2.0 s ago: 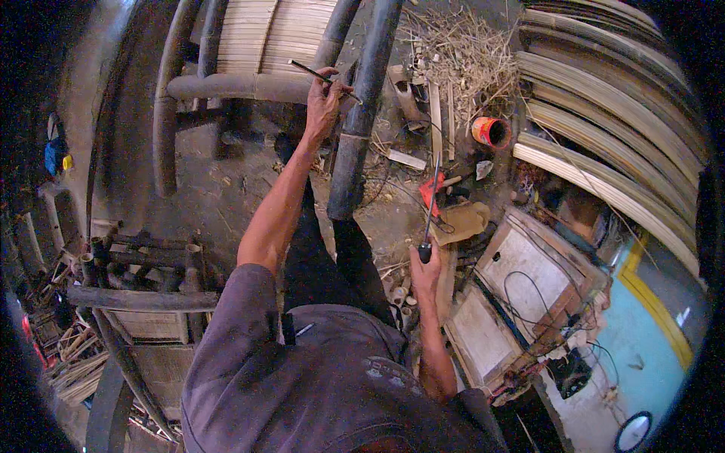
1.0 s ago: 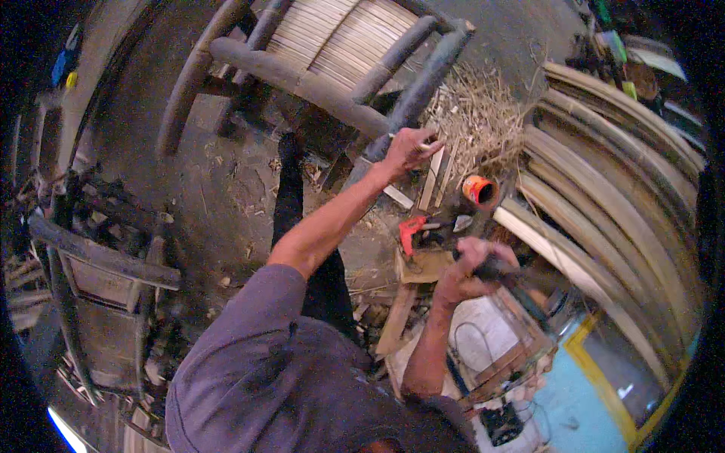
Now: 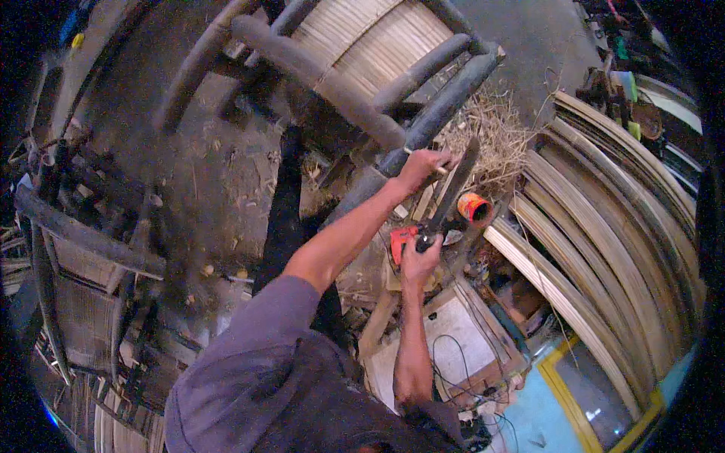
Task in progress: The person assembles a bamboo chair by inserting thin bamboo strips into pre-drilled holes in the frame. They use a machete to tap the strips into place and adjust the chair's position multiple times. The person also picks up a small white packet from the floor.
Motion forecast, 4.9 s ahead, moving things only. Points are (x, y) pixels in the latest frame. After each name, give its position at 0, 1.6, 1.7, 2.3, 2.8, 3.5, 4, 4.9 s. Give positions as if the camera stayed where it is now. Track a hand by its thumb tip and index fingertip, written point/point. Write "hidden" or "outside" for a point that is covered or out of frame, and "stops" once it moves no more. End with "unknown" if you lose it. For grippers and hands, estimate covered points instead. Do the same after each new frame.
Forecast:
machete with black handle: (451, 190) (438, 179) (444, 186) (523, 301) (433, 188) (429, 140) (423, 129) (396, 143)
thin bamboo stick: (428, 163) (418, 157) (419, 162) (417, 157) (417, 157) (418, 152) (417, 152) (406, 153)
left hand: (448, 167)/(444, 164) (433, 159)/(438, 155) (433, 160)/(438, 155) (440, 158)/(427, 160) (439, 160)/(429, 160) (413, 169)/(419, 161) (405, 164)/(415, 157) (392, 165)/(402, 159)
right hand: (428, 232)/(438, 230) (414, 226)/(422, 230) (422, 225)/(429, 229) (442, 232)/(456, 231) (414, 232)/(432, 223) (425, 167)/(417, 172) (420, 162)/(407, 167) (409, 166)/(399, 176)

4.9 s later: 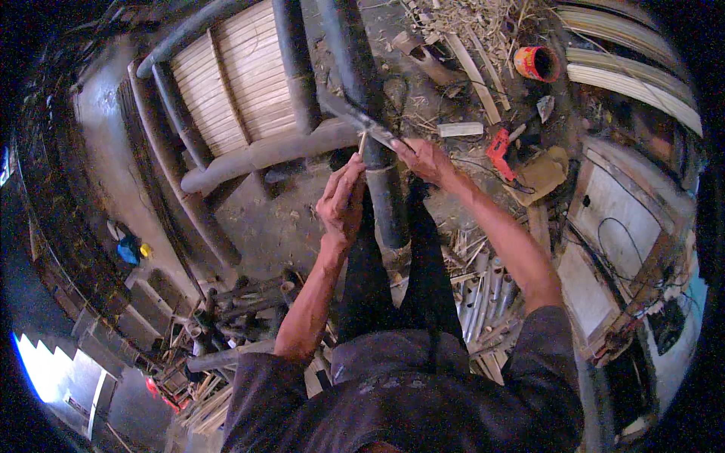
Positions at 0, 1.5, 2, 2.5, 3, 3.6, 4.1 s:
machete with black handle: (368, 125) (388, 164) (491, 196) (499, 230) (478, 252) (389, 322) (414, 314)
thin bamboo stick: (360, 149) (298, 154) (367, 244) (347, 255) (286, 297) (368, 337) (455, 331)
bamboo chair with dark frame and pale slats: (244, 116) (244, 116) (253, 106) (251, 107) (258, 136) (243, 167) (243, 167)
left hand: (360, 174)/(360, 163) (308, 151)/(309, 150) (407, 213)/(371, 203) (386, 228)/(361, 215) (321, 280)/(300, 265) (312, 337)/(324, 331) (423, 347)/(416, 336)
right hand: (399, 133)/(409, 143) (433, 197)/(417, 176) (486, 233)/(492, 215) (492, 259)/(497, 244) (473, 271)/(481, 256) (403, 345)/(407, 316) (450, 343)/(447, 303)

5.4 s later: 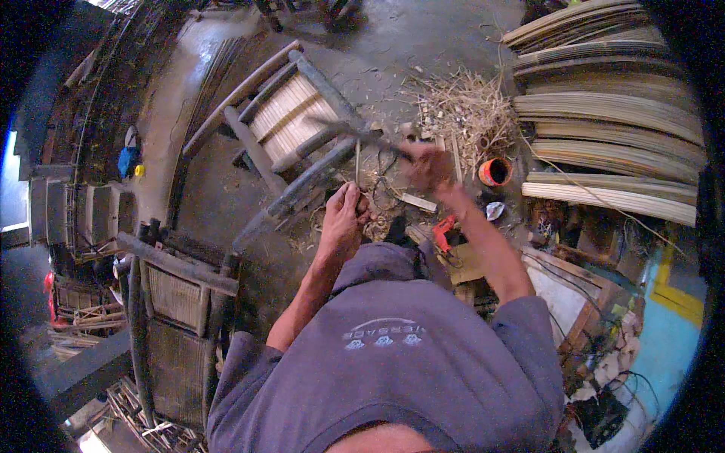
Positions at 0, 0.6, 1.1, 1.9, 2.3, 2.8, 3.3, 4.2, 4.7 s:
machete with black handle: (368, 138) (332, 177) (333, 174) (414, 104) (361, 153) (371, 122) (401, 108) (343, 151) (338, 166)
thin bamboo stick: (358, 168) (354, 153) (360, 148) (365, 171) (367, 167) (383, 178) (325, 123) (357, 139) (359, 147)
left hand: (355, 187)/(365, 191) (357, 180)/(362, 189) (357, 176)/(362, 182) (363, 187)/(371, 193) (361, 174)/(369, 182) (363, 187)/(373, 201) (352, 145)/(363, 147) (352, 168)/(361, 176) (357, 171)/(363, 182)
right hand: (404, 161)/(405, 152) (386, 173)/(383, 163) (388, 173)/(388, 159) (430, 138)/(435, 133) (406, 164)/(404, 145) (408, 146)/(403, 140) (396, 159)/(394, 149) (394, 167)/(392, 155) (397, 176)/(393, 162)

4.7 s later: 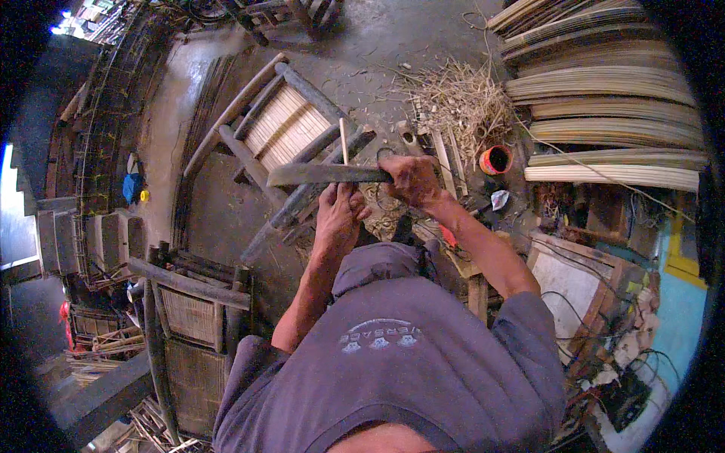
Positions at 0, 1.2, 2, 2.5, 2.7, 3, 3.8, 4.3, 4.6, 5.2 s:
machete with black handle: (331, 173) (344, 164) (428, 107) (371, 113) (357, 122) (340, 147) (337, 165) (408, 142) (416, 167) (426, 202)
thin bamboo stick: (346, 153) (350, 150) (363, 170) (364, 166) (332, 156) (343, 155) (357, 173) (329, 196) (324, 165) (337, 124)
left hand: (347, 177)/(354, 187) (346, 180)/(357, 188) (352, 190)/(361, 204) (333, 174)/(360, 170) (345, 158)/(348, 149) (342, 163)/(354, 169) (358, 184)/(364, 198) (333, 192)/(348, 182) (330, 173)/(342, 165) (349, 126)/(351, 124)
right hand: (391, 177)/(385, 163) (396, 171)/(396, 160) (433, 134)/(436, 134) (392, 152)/(394, 140) (381, 157)/(382, 148) (387, 164)/(385, 152) (390, 152)/(389, 137) (413, 186)/(420, 158) (420, 204)/(433, 180) (423, 238)/(435, 221)

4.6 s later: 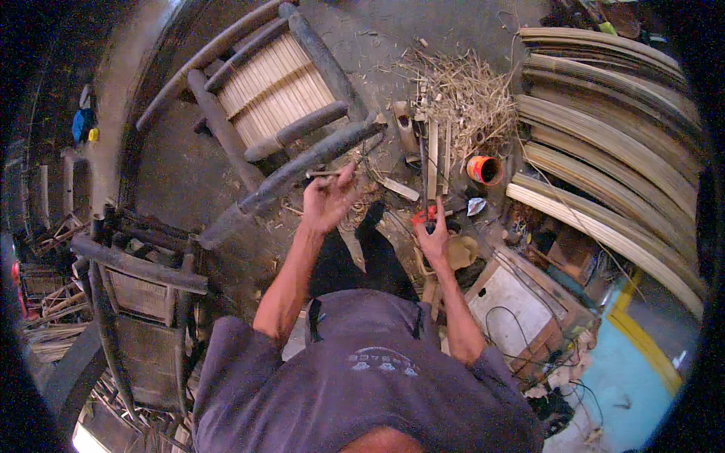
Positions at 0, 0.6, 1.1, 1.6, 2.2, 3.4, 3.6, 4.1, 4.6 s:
machete with black handle: (425, 181) (420, 214) (416, 164) (481, 175) (443, 97) (408, 112) (402, 120) (391, 137) (403, 118)
thin bamboo stick: (331, 173) (344, 105) (366, 116) (371, 120) stops
bamboo chair with dark frame and pale slats: (258, 106) (258, 106) (258, 106) (258, 106) (258, 106) (270, 105) stops
left hand: (331, 177)/(348, 169) (355, 108)/(357, 105) (370, 121)/(371, 116) (375, 128)/(379, 119) (343, 152)/(332, 124) (275, 201)/(270, 170) (278, 204)/(273, 173) stops
right hand: (420, 224)/(439, 201) (410, 254)/(424, 237) (402, 210)/(425, 192) (395, 174)/(412, 167) (406, 159)/(417, 152) (401, 166)/(415, 160) (398, 175)/(410, 170) (392, 176)/(404, 173) (396, 163)/(409, 155)

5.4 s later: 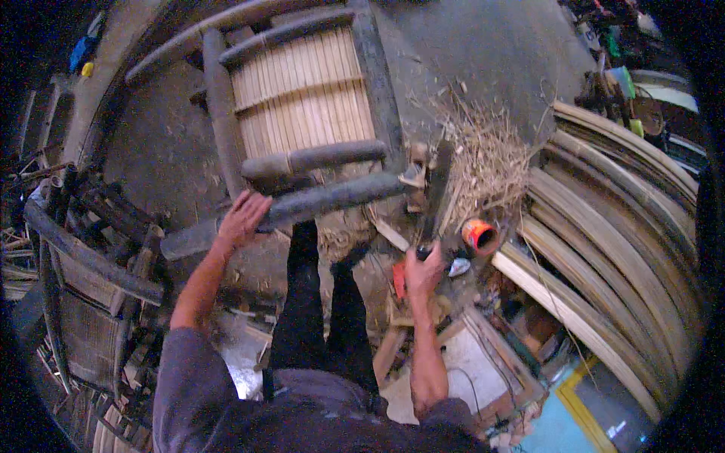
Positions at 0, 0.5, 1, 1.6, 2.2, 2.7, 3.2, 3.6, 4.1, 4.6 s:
machete with black handle: (435, 198) (474, 224) (432, 207) (416, 182) (405, 170) (404, 171) (439, 181) (416, 230) (365, 215) (452, 237)
bamboo chair with dark frame and pale slats: (297, 116) (293, 117) (294, 113) (294, 96) (294, 94) (284, 95) stops
left hand: (265, 240)/(268, 203) (264, 234)/(267, 196) (264, 234)/(267, 196) (387, 209)/(397, 185) (403, 183)/(401, 181) (403, 183)/(402, 181) (401, 183)/(398, 180) (409, 189)/(410, 185) (420, 184)/(416, 175) (416, 209)/(408, 215)
right hand: (415, 244)/(434, 238) (440, 241)/(452, 240) (408, 248)/(427, 241) (399, 217)/(398, 214) (396, 201)/(384, 202) (406, 197)/(389, 200) (408, 204)/(391, 206) (384, 261)/(410, 246) (366, 257)/(375, 239) (429, 265)/(440, 254)

